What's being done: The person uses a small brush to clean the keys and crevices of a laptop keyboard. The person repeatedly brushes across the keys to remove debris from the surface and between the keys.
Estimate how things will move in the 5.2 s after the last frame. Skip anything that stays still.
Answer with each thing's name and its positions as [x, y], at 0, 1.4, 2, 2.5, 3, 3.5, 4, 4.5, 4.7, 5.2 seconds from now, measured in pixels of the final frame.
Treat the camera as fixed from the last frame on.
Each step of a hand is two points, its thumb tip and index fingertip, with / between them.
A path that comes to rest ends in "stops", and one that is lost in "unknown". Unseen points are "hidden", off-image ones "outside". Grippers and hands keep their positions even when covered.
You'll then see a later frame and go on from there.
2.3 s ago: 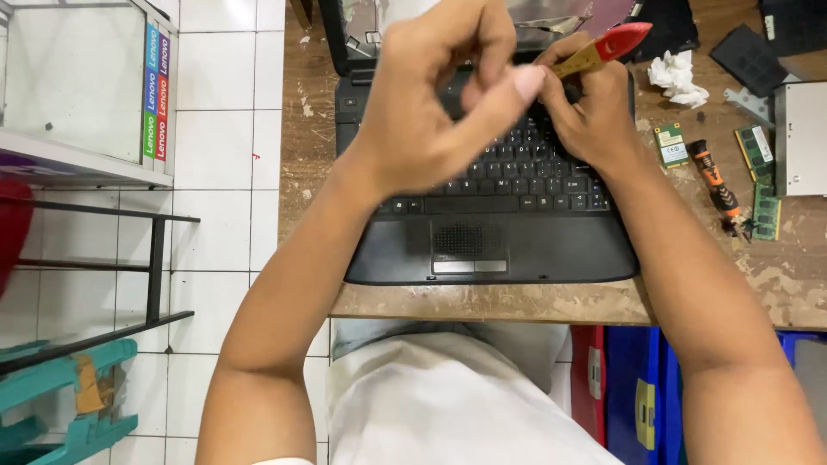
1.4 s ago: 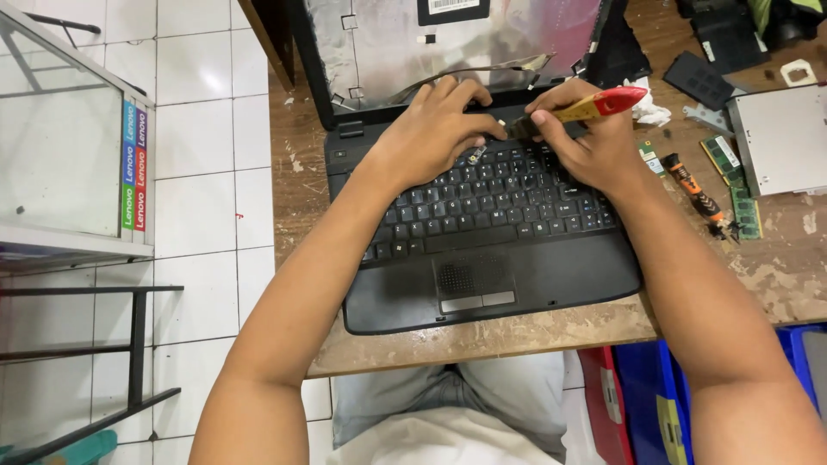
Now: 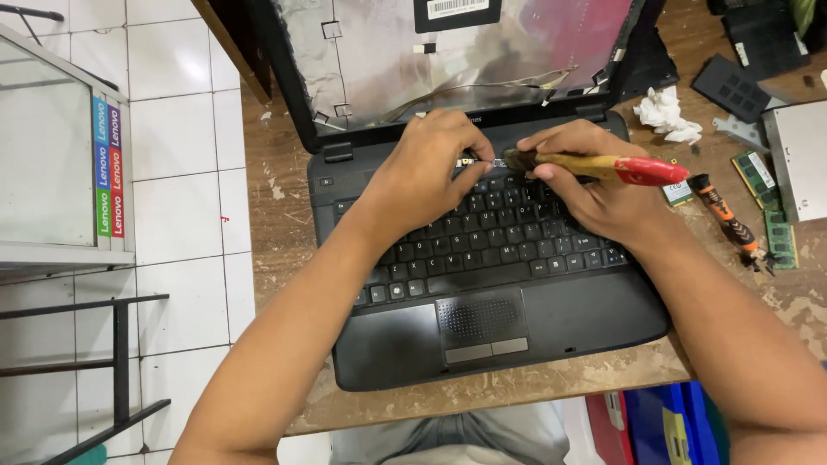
wooden brush with red-tipped handle: [594, 167] [602, 146] [591, 165] [589, 166] [606, 165] [594, 168] [591, 166] [585, 167] [593, 164] [593, 163]
right hand: [536, 159]/[541, 149] [535, 159]/[527, 147] [522, 162]/[519, 151] [521, 162]/[524, 143] [528, 157]/[531, 141] [519, 171]/[521, 153] [521, 162]/[523, 141] [520, 166]/[521, 148] [524, 163]/[523, 153] [528, 153]/[527, 151]

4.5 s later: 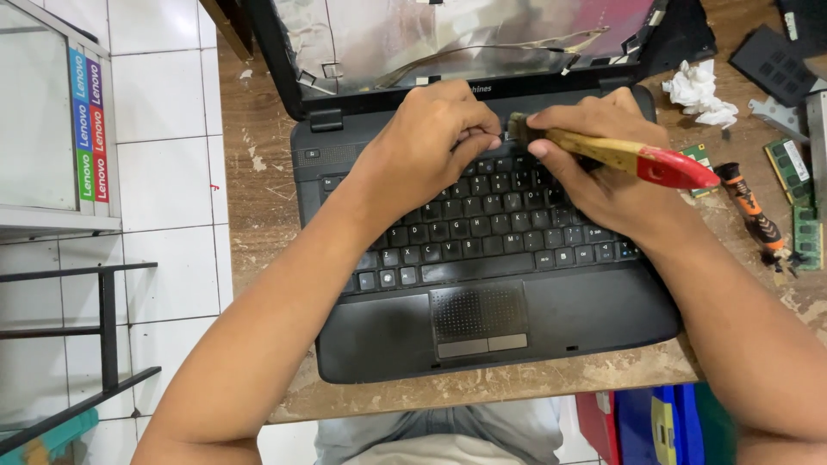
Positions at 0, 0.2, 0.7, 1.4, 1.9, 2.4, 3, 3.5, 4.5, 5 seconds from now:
wooden brush with red-tipped handle: [607, 151] [616, 148] [616, 148] [627, 144] [637, 133] [615, 140] [609, 120] [615, 131] [605, 130] [617, 115]
small narrow circuit board: [501, 136] [503, 135] [503, 137] [504, 140] [488, 147] [485, 160] [499, 151] [498, 149] [492, 148] [490, 145]
left hand: [496, 139]/[489, 145] [496, 140]/[489, 146] [495, 140]/[488, 147] [492, 140]/[498, 133] [491, 153]/[501, 136] [492, 168]/[499, 157] [493, 152]/[495, 147] stops
right hand: [532, 146]/[535, 126] [537, 143]/[537, 131] [543, 132]/[542, 129] [552, 132]/[544, 135] [563, 123]/[551, 119] [533, 162]/[537, 145] [531, 142]/[539, 124] [532, 151]/[538, 125] [524, 146]/[535, 118] [533, 131]/[544, 110]

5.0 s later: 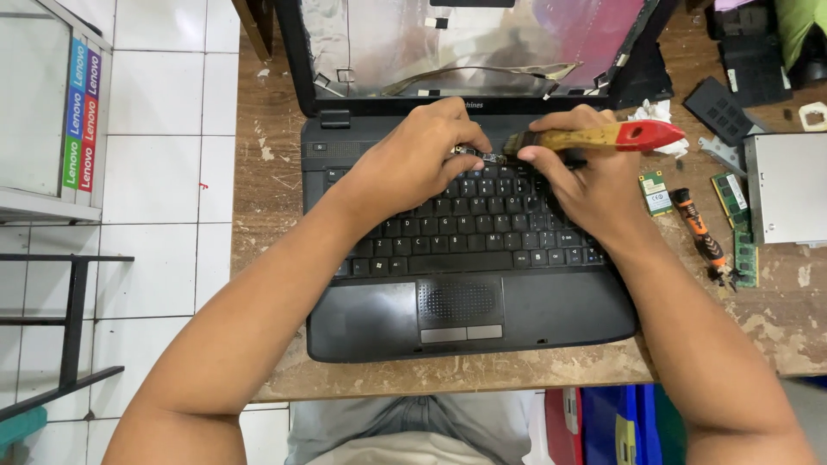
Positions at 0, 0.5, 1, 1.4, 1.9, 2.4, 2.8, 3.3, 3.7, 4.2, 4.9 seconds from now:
wooden brush with red-tipped handle: [589, 137] [590, 142] [602, 135] [578, 147] [594, 134] [583, 136] [587, 140] [600, 143] [591, 155] [580, 155] [576, 163]
right hand: [518, 145]/[528, 128] [520, 146]/[529, 130] [531, 141]/[537, 131] [518, 156]/[527, 142] [529, 140]/[533, 128] [521, 147]/[527, 137] [522, 146]/[533, 133] [525, 150]/[536, 129] [514, 158]/[521, 132] [510, 170]/[513, 147] [509, 178]/[513, 145]

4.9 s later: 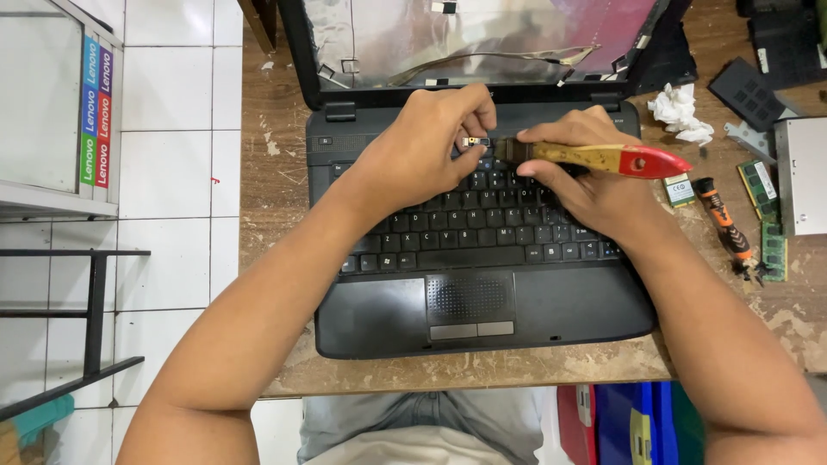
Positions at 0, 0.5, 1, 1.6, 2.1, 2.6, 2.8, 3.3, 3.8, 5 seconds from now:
wooden brush with red-tipped handle: [591, 156] [596, 149] [599, 140] [600, 143] [606, 129] [601, 144] [599, 144] [600, 140] [608, 130] [596, 142]
right hand: [520, 173]/[524, 138] [526, 157]/[531, 129] [529, 154]/[530, 134] [531, 151]/[532, 127] [543, 132]/[543, 129] [535, 145]/[536, 127] [531, 154]/[532, 138] [531, 151]/[534, 133] [540, 129]/[546, 115] [535, 144]/[539, 126]

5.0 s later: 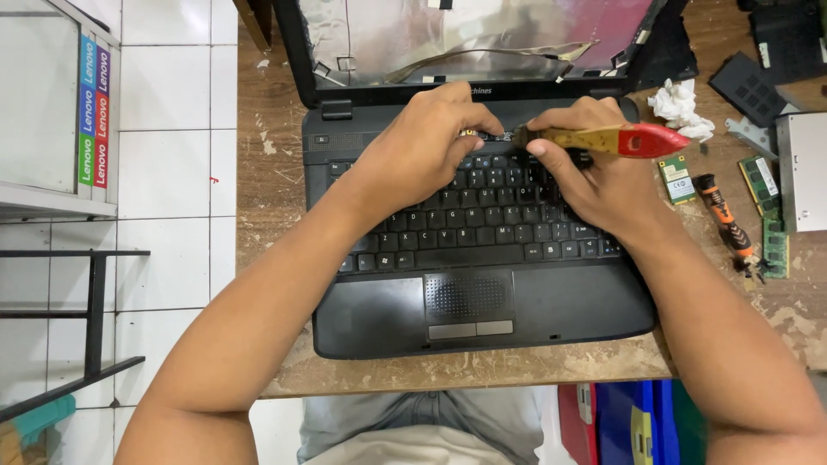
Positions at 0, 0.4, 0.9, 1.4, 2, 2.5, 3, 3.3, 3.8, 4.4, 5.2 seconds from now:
right hand: [534, 141]/[538, 123] [532, 142]/[535, 124] [537, 132]/[543, 111] [528, 148]/[532, 127] [523, 156]/[526, 131] [524, 151]/[529, 126] [534, 132]/[539, 113] [523, 139]/[523, 120] [525, 146]/[525, 130] [538, 131]/[536, 115] [538, 126]/[536, 107]

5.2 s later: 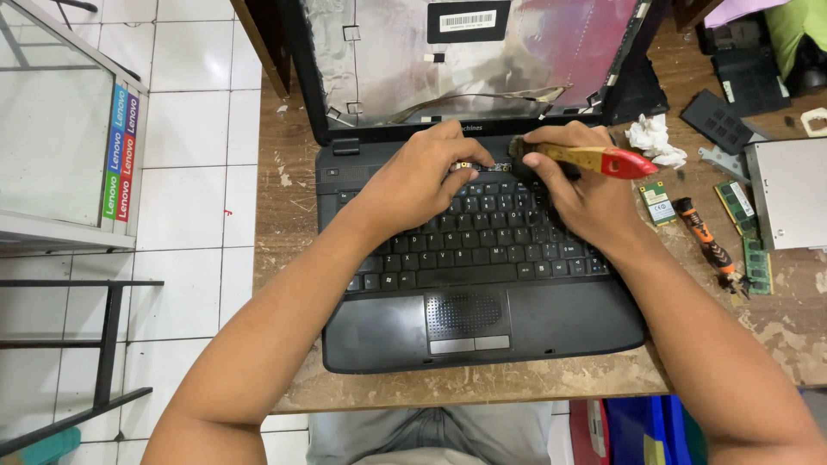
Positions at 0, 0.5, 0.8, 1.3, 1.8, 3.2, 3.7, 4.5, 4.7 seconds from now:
wooden brush with red-tipped handle: [581, 156] [580, 169] [570, 174] [581, 164] [573, 174] [585, 154] [578, 164] [604, 146] [601, 151]
small narrow circuit board: [482, 167] [481, 166] [478, 166] [484, 168] [481, 167] [482, 169] [482, 168] [487, 148] [494, 141]
left hand: [471, 170]/[486, 166] [471, 173]/[482, 164] [474, 176]/[475, 160] [475, 176]/[474, 160] [473, 176]/[473, 161] [473, 177]/[471, 163] [473, 176]/[470, 163] [477, 155]/[482, 134] [480, 149]/[497, 132]
right hand: [524, 156]/[521, 140] [516, 165]/[513, 146] [510, 176]/[507, 159] [520, 163]/[520, 142] [517, 171]/[514, 159] [531, 156]/[533, 144] [528, 163]/[531, 153] [546, 141]/[547, 140] [542, 146]/[544, 142]

